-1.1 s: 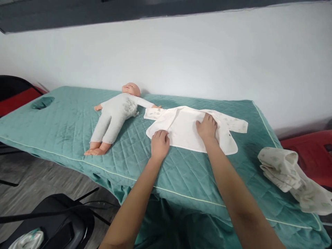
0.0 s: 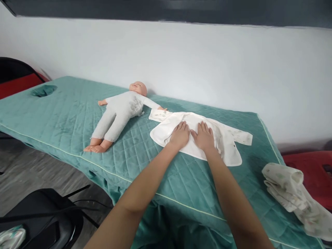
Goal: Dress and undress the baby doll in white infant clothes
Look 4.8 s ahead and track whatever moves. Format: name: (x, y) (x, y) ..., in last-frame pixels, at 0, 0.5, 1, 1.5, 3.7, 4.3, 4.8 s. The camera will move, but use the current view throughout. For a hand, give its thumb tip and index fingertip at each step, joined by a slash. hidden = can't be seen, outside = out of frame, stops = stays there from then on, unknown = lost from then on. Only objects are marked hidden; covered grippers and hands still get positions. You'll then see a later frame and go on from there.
baby doll: (123, 107) (123, 107) (123, 107) (123, 107) (199, 129) (199, 132) (205, 134)
white printed baby shirt: (193, 135) (193, 135) (194, 134) (195, 134) (183, 137) stops
left hand: (188, 132)/(188, 126) (186, 121)/(186, 113) (185, 121)/(184, 111) (185, 121)/(187, 110) (188, 132)/(186, 127) (175, 122)/(176, 122) (163, 116)/(164, 118)
right hand: (193, 131)/(199, 124) (199, 127)/(207, 122) (204, 127)/(212, 120) (208, 127)/(215, 120) (205, 107)/(212, 105) (176, 117)/(176, 115) (178, 117)/(184, 116)

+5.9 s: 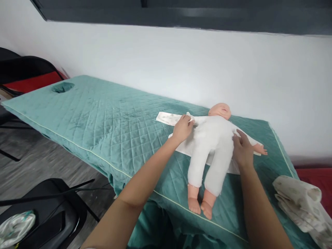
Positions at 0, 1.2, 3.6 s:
baby doll: (216, 136) (198, 136) (196, 138)
white printed baby shirt: (207, 140) (214, 141) (217, 136)
left hand: (192, 121)/(192, 124) (224, 118)/(219, 123) (221, 124)/(220, 124)
right hand: (234, 136)/(236, 131) (215, 132)/(214, 125) (233, 139)/(230, 126)

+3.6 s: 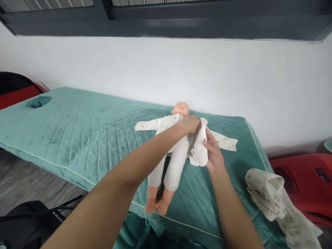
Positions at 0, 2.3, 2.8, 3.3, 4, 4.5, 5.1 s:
white printed baby shirt: (192, 138) hidden hidden (168, 140) (164, 141) (167, 137) (171, 138)
left hand: (196, 126)/(197, 125) outside outside outside (157, 158)/(156, 147) (153, 155)/(154, 156) (153, 155)/(157, 150)

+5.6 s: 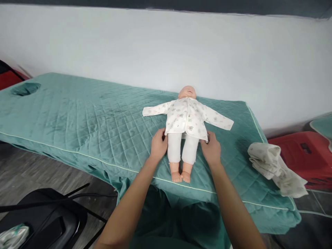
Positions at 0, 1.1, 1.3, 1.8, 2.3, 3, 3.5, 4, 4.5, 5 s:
white printed baby pants: (274, 168) (274, 168) (275, 166) (257, 161) (259, 165) (238, 180) hidden (243, 243) (173, 198) (156, 175)
left hand: (167, 134)/(168, 131) (147, 120)/(146, 124) (149, 127)/(143, 129) (174, 158)/(177, 157) (189, 183)/(188, 179) (239, 199)/(258, 173) unknown
right hand: (203, 138)/(205, 133) (227, 141)/(223, 142) (247, 163)/(254, 156) (257, 170)/(258, 167) (224, 156)/(241, 147) (264, 195)/(249, 154) unknown

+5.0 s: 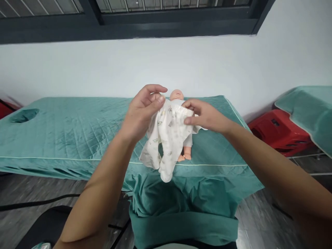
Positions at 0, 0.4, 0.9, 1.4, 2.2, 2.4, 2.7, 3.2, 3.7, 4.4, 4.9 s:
white printed baby pants: (167, 137) (174, 135) (175, 141) (173, 142) (182, 144) (180, 150) (185, 159) (184, 161) (180, 149) (181, 139) (182, 135)
left hand: (165, 95)/(166, 91) (180, 134)/(176, 132) (183, 125)/(183, 133) (176, 122)/(178, 120) (185, 138)/(185, 135) (186, 137)/(186, 135) (189, 148)/(188, 145) (189, 152)/(191, 150) (185, 138)/(186, 136) (177, 126)/(183, 120) (178, 121)/(183, 115)
right hand: (180, 123)/(183, 117) (183, 98)/(185, 106) (180, 116)/(181, 122) (177, 144)/(176, 142) (185, 127)/(181, 126) (187, 139)/(186, 137) (190, 149)/(186, 147) (194, 154)/(193, 149) (193, 138)/(194, 133) (193, 128)/(194, 125) (193, 127)/(196, 125)

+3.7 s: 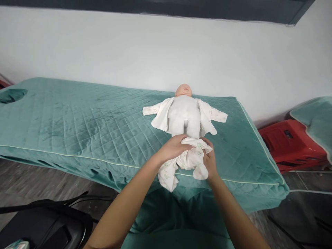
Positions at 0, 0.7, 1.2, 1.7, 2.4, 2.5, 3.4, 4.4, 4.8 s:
white printed baby pants: (184, 159) (186, 147) (188, 143) (180, 146) (177, 144) (178, 143) (178, 144) (180, 145) (180, 148)
left hand: (192, 146)/(193, 144) (184, 130)/(191, 124) (185, 124)/(191, 118) (179, 131)/(182, 132) (174, 135)/(177, 130) (175, 139)/(176, 138) (177, 141)/(180, 135) (175, 136)/(176, 128) (176, 135)/(176, 131)
right hand: (200, 146)/(202, 139) (201, 135)/(202, 130) (201, 132)/(204, 130) (196, 140)/(192, 129) (177, 134)/(175, 134) (176, 132)/(178, 133) (179, 122)/(178, 126) (178, 129)/(179, 127) (175, 132)/(179, 132)

